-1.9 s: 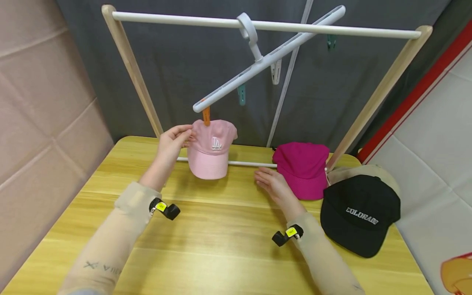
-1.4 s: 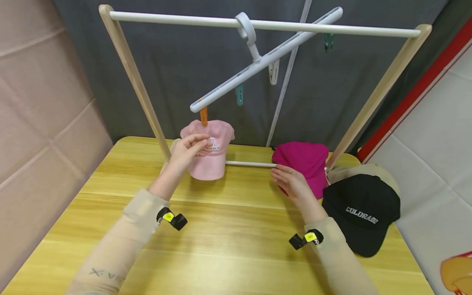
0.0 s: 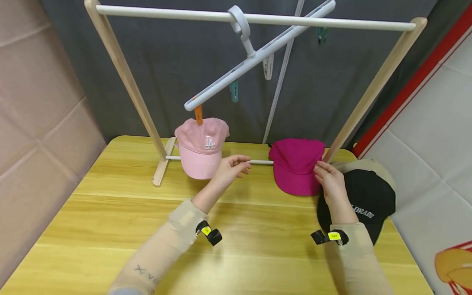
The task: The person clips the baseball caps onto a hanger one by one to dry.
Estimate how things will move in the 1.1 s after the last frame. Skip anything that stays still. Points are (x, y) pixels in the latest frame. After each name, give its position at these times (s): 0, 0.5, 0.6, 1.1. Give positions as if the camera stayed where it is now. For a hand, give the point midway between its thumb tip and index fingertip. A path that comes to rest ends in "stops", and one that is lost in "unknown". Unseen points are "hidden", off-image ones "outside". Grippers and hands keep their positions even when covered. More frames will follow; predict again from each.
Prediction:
left hand: (249, 161) (257, 164) (257, 165) (265, 169)

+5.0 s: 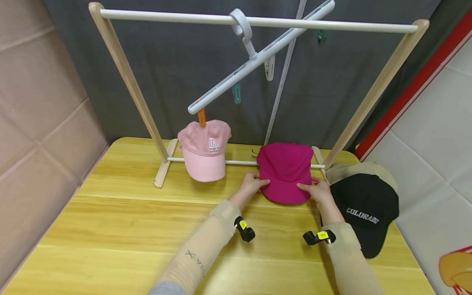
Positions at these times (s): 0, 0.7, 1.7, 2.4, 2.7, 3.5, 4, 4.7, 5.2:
magenta baseball cap: (285, 171) (284, 172) (281, 167) (277, 164) (276, 163) (275, 158) (271, 157) (266, 152) (264, 148)
left hand: (268, 181) (264, 181) (259, 178) (255, 176) (254, 174) (250, 170) (246, 169) (241, 165) (239, 160)
right hand: (306, 181) (303, 180) (305, 174) (301, 171) (298, 168) (299, 163) (295, 161) (290, 155) (289, 150)

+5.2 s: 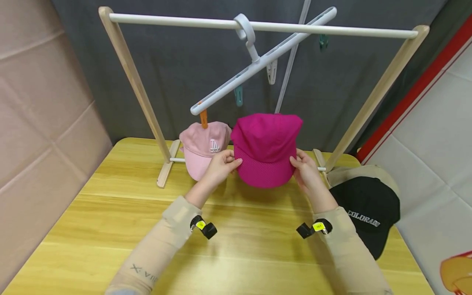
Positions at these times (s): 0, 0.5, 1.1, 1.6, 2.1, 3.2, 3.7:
left hand: (240, 161) (241, 156) (241, 153) (238, 151) (236, 141) (232, 114) (233, 104)

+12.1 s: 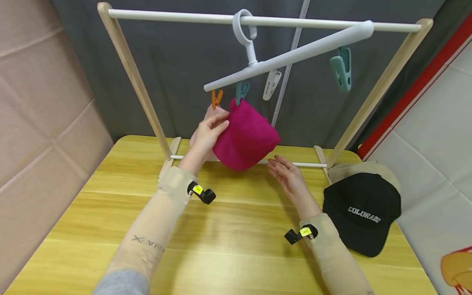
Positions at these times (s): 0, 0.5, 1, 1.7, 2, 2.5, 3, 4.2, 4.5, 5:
left hand: (227, 117) (227, 122) (230, 134) (250, 154) (260, 161) (275, 171) (290, 180) (308, 193) (312, 196) (321, 202)
right hand: (276, 161) (278, 164) (287, 167) (310, 169) (322, 170) (341, 175) (364, 185) (398, 220) (393, 224) (393, 225)

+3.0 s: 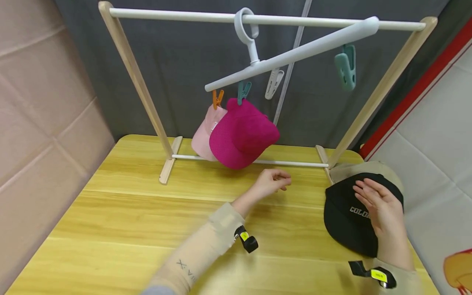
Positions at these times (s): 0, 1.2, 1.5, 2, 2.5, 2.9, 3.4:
left hand: (292, 180) (310, 192) (314, 196) (323, 202) (325, 202) stops
right hand: (366, 185) (400, 221) (396, 225) (396, 226) (395, 228) (395, 226) (390, 226)

